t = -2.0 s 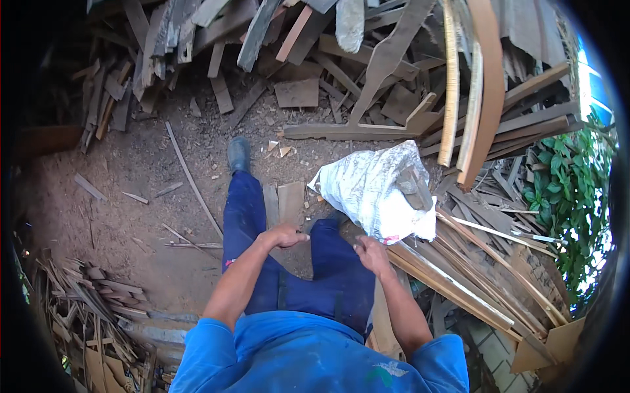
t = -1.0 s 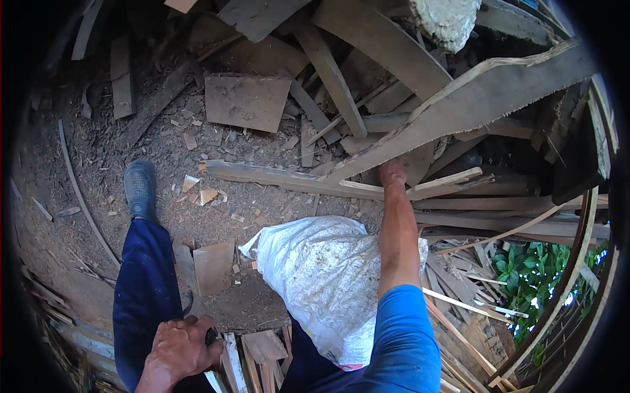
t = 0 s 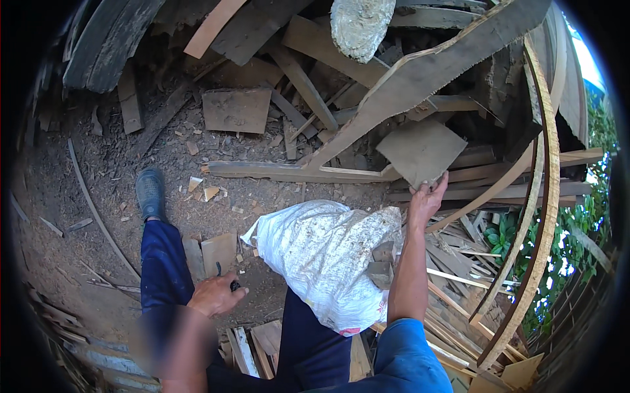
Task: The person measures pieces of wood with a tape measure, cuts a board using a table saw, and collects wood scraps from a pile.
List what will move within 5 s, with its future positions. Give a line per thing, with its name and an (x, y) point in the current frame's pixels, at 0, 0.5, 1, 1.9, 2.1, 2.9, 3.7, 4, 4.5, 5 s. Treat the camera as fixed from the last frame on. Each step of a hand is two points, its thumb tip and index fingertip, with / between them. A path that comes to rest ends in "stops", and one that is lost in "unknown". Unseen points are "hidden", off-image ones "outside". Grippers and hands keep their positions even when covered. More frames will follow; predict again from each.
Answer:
tape measure with yellow blade: (234, 286) (252, 312) hidden hidden hidden hidden hidden hidden hidden hidden
gray-brown square wood panel: (421, 150) (318, 146) (318, 146) hidden hidden hidden hidden hidden hidden hidden
tan rectangular wooden board: (219, 254) (220, 259) (213, 266) (283, 84) (291, 72) (313, 73) stops
thick weathered wooden block: (194, 258) (194, 258) (194, 258) (194, 258) (194, 258) (201, 243) (237, 119) (217, 104) (219, 113) (188, 63)
left hand: (246, 293)/(233, 281) (256, 333)/(248, 328) (253, 333)/(243, 329) (254, 324)/(245, 317) (251, 333)/(242, 328) (251, 355)/(247, 350) (259, 339)/(251, 334) (260, 338)/(252, 332) (255, 338)/(249, 332) (256, 334)/(249, 328)
right hand: (421, 184)/(438, 173) (226, 247)/(221, 227) (239, 262)/(230, 256) (313, 75)/(302, 43) (277, 82)/(264, 61) (216, 247)/(227, 213) (255, 112)/(276, 91) (254, 93)/(263, 79) (224, 81)/(258, 84) (181, 69)/(214, 48)

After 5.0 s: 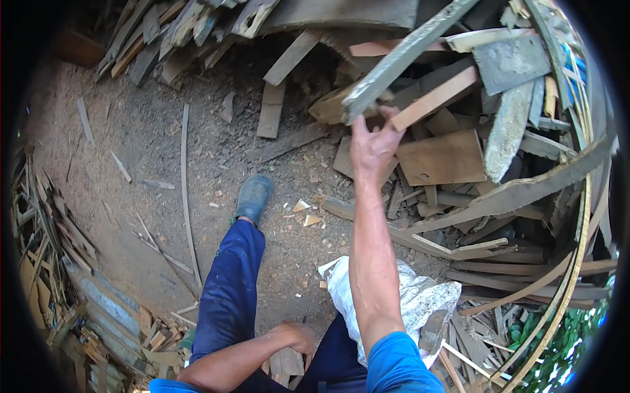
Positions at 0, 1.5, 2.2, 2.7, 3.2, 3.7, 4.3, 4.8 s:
tape measure with yellow blade: hidden (306, 315) hidden hidden hidden hidden hidden (55, 305)
thick weathered wooden block: (341, 103) (339, 85) (339, 85) (339, 85) hidden hidden hidden hidden
left hand: (311, 352)/(303, 345) (316, 329)/(305, 305) (190, 309)/(205, 316) (182, 351)/(196, 351) (122, 316)/(144, 313) (80, 300)/(103, 302) (66, 285)/(80, 280) (49, 297)/(59, 296)
right hand: (360, 119)/(389, 114) (319, 304)/(323, 294) (271, 371)/(276, 356) (156, 327)/(154, 304) (123, 244)/(133, 223) (179, 98)/(188, 87) (47, 207)/(52, 203) (49, 311)/(51, 303)

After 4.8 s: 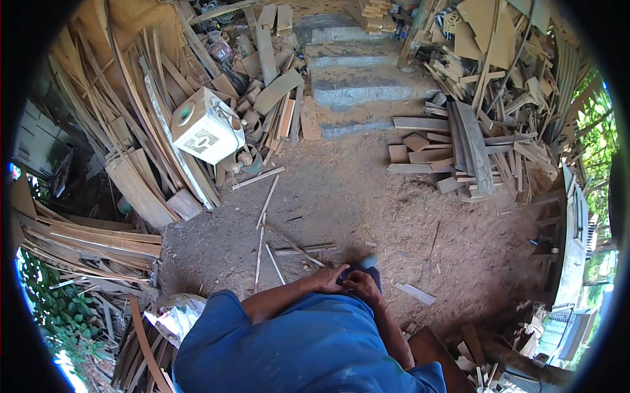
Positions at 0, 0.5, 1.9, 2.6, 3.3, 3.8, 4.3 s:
tape measure with yellow blade: (344, 277) (358, 204) (371, 174) (370, 176) (368, 177) (366, 175) (372, 169)
left hand: (347, 290)/(349, 267) (357, 213)/(354, 213) (373, 174)/(371, 176) (372, 174)/(368, 177) (369, 175)/(366, 178) (369, 175)/(365, 177) (374, 169)/(369, 170)
right hand: (344, 285)/(346, 283) (448, 189)/(448, 189) (414, 201)/(415, 204) (415, 203)/(416, 206) (413, 203)/(414, 206) (409, 203)/(410, 208) (402, 200)/(403, 209)

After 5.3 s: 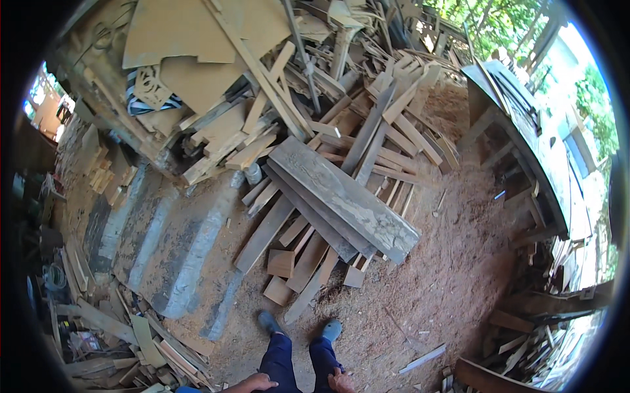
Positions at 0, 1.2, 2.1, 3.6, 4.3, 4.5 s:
left hand: (278, 386)/(267, 381) (252, 389)/(261, 384) (238, 357)/(238, 356) (254, 382)/(242, 378) outside outside
right hand: (327, 375)/(335, 369) outside/(301, 388) (307, 367)/(312, 365) outside (349, 373)/(349, 369) (349, 368)/(349, 364)

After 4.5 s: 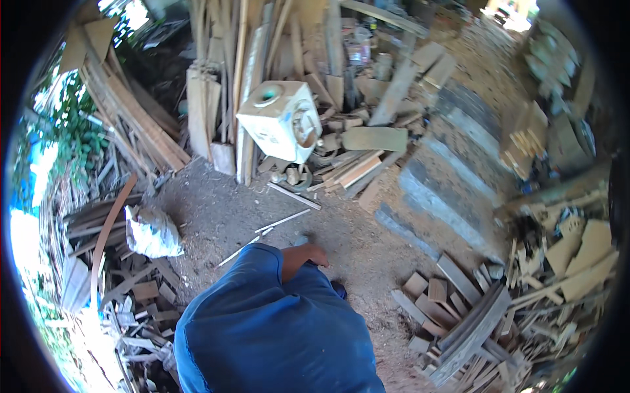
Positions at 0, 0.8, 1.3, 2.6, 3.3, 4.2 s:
tape measure with yellow blade: hidden (245, 253) hidden hidden (208, 258) hidden
left hand: (328, 269)/(322, 264) (255, 253)/(253, 256) (252, 253)/(247, 257) (260, 197)/(260, 201) (209, 245)/(213, 250) (161, 205)/(162, 208)
right hand: (365, 347)/(367, 345) (362, 250)/(364, 249) (336, 208)/(339, 209) (350, 193)/(350, 195) (231, 170)/(234, 171) (212, 175)/(214, 176)

